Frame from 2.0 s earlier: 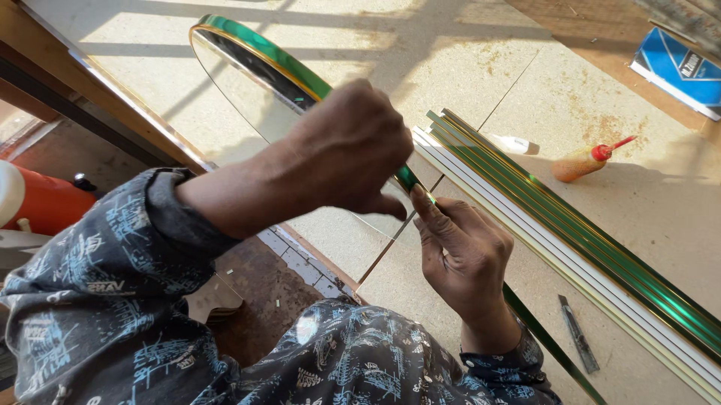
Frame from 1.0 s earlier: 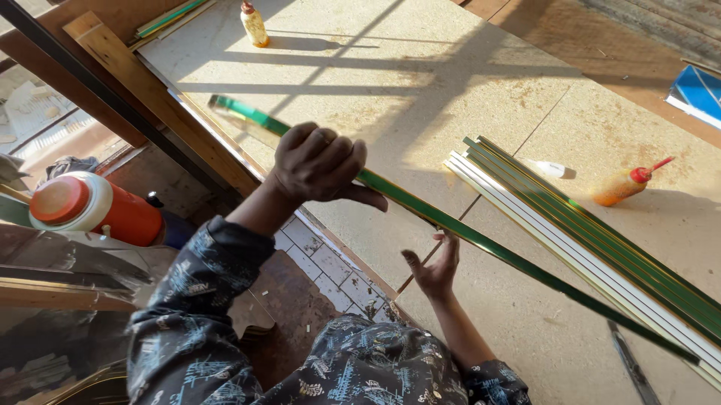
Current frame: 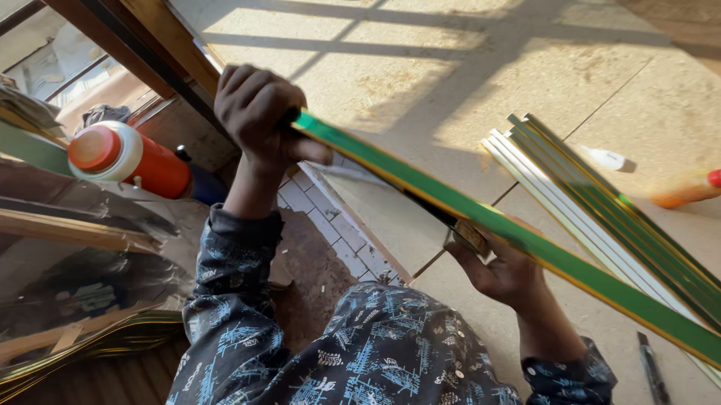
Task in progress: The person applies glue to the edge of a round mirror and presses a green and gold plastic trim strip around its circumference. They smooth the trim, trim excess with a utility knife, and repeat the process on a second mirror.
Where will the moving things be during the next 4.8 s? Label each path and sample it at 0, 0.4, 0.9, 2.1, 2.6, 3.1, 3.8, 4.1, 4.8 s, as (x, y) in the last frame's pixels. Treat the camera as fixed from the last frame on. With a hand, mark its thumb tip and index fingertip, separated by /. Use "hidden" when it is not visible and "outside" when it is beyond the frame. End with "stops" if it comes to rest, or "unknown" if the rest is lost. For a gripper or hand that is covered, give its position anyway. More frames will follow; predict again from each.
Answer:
round mirror: (366, 202) (499, 293) (508, 259) (546, 237) (526, 250) (541, 254) (530, 256) (531, 256) (547, 263)
green and gold trim strip: (417, 182) (572, 76) (527, 74) (552, 132) (544, 137) (489, 49) (582, 139) (536, 138) (539, 88)
left hand: (330, 164)/(298, 116) (427, 127)/(433, 122) (452, 143)/(441, 102) (476, 133)/(461, 107) (527, 183)/(504, 111) (445, 134)/(443, 140) (436, 146)/(431, 157) (435, 148)/(435, 156) (428, 174)/(435, 175)
right hand: (448, 247)/(466, 228) (544, 331)/(608, 308) (478, 102)/(426, 84) (702, 228)/(641, 161) outside/(661, 166) (446, 145)/(414, 111) (523, 164)/(528, 67) (655, 255)/(634, 163) (438, 160)/(409, 182)

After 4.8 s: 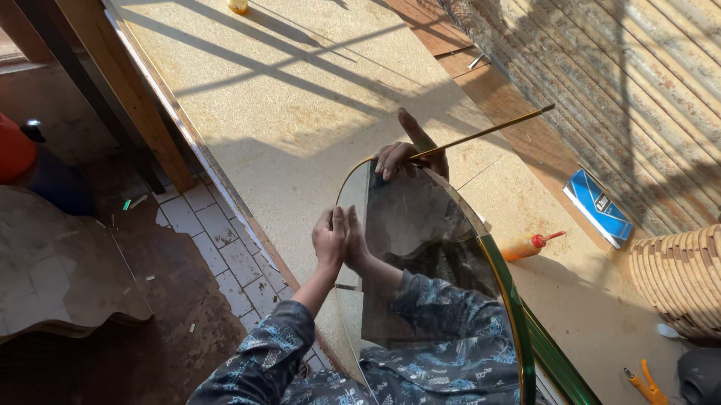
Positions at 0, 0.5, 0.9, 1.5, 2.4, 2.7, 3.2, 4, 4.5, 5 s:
round mirror: (428, 292) (421, 280) (429, 282) (434, 326) (464, 295) (479, 311) (458, 301) (457, 302) (462, 311) (450, 303)
green and gold trim strip: (434, 151) (447, 192) (432, 177) (444, 314) (534, 262) (544, 271) (508, 250) (507, 247) (508, 257) (498, 244)
utility knife: hidden hidden hidden outside (475, 373) (509, 311) (514, 275) (508, 273) (487, 268) (427, 305)
left hand: (339, 204)/(344, 209) (341, 168)/(355, 175) (347, 167)/(360, 175) (399, 295)/(408, 227) (484, 264)/(524, 252) (510, 279)/(553, 268) (479, 255)/(523, 240) (481, 250)/(505, 236) (480, 258)/(510, 248) (460, 246)/(495, 231)
right hand: (352, 189)/(323, 205) (411, 203)/(409, 139) (523, 253)/(490, 185) (497, 344)/(464, 240) (485, 355)/(481, 356) (496, 314)/(499, 300) (485, 272)/(501, 256) (470, 261)/(481, 258) (450, 271)/(472, 258) (410, 298)/(413, 296)

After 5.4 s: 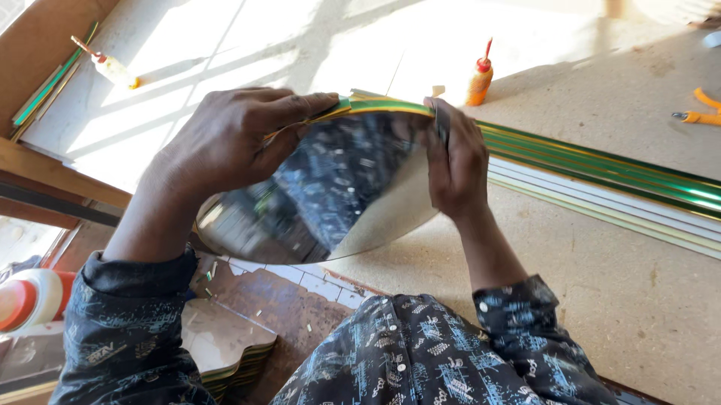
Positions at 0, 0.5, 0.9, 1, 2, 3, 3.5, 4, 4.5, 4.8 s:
round mirror: (327, 182) (294, 192) (295, 178) (291, 177) (286, 179) (276, 193) (281, 206) (286, 192) (288, 204) (292, 211)
green and gold trim strip: (360, 104) (318, 84) (316, 103) (312, 102) (302, 99) (278, 121) (287, 206) (352, 260) (357, 266) (363, 263)
utility knife: (440, 124) (405, 177) (304, 126) (301, 124) (287, 124) (381, 131) (360, 169) (396, 217) (355, 242) (357, 245)
left hand: (297, 130)/(334, 96) (311, 143)/(305, 87) (276, 127)/(283, 106) (274, 126)/(279, 105) (267, 123)/(271, 99) (247, 172)/(222, 130) (241, 232)/(220, 242) (328, 252)/(325, 240) (346, 280)/(331, 267) (358, 279)/(343, 267)
right hand: (437, 128)/(431, 101) (395, 155)/(385, 157) (305, 131)/(314, 148) (303, 130)/(312, 147) (288, 133)/(302, 141) (354, 132)/(368, 102) (353, 160)/(340, 143) (384, 234)/(387, 198) (359, 258)/(347, 225) (358, 256)/(343, 228)

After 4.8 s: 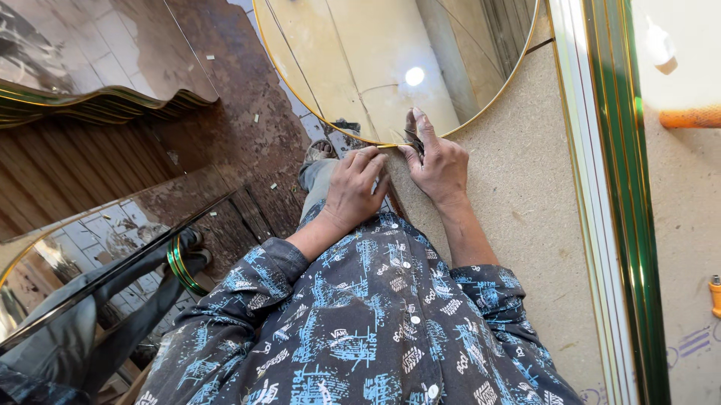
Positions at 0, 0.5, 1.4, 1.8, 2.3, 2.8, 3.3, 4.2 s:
utility knife: (413, 139) (406, 147) (411, 175) (410, 181) (413, 184) (417, 185) (418, 190) (509, 218)
left hand: (385, 175)/(384, 152) (394, 186)/(392, 157) (388, 168)/(372, 176) (389, 169)/(371, 175) (384, 165)/(367, 170) (375, 170)/(367, 167) (276, 142)/(255, 151) (229, 61)/(225, 72)
right hand: (400, 147)/(418, 107) (399, 148)/(420, 124) (402, 172)/(413, 175) (402, 176)/(413, 180) (401, 177)/(414, 181) (408, 177)/(422, 185) (410, 188)/(426, 185) (619, 73)/(667, 46)

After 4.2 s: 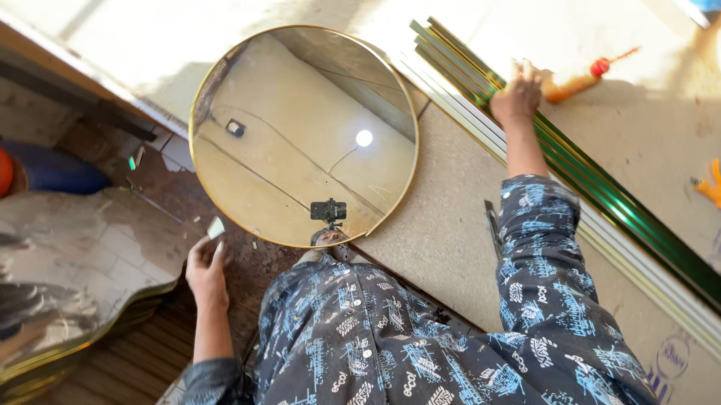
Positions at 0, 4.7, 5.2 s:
right hand: (498, 84)/(516, 52) (385, 222)/(400, 216) (387, 219)/(401, 212)

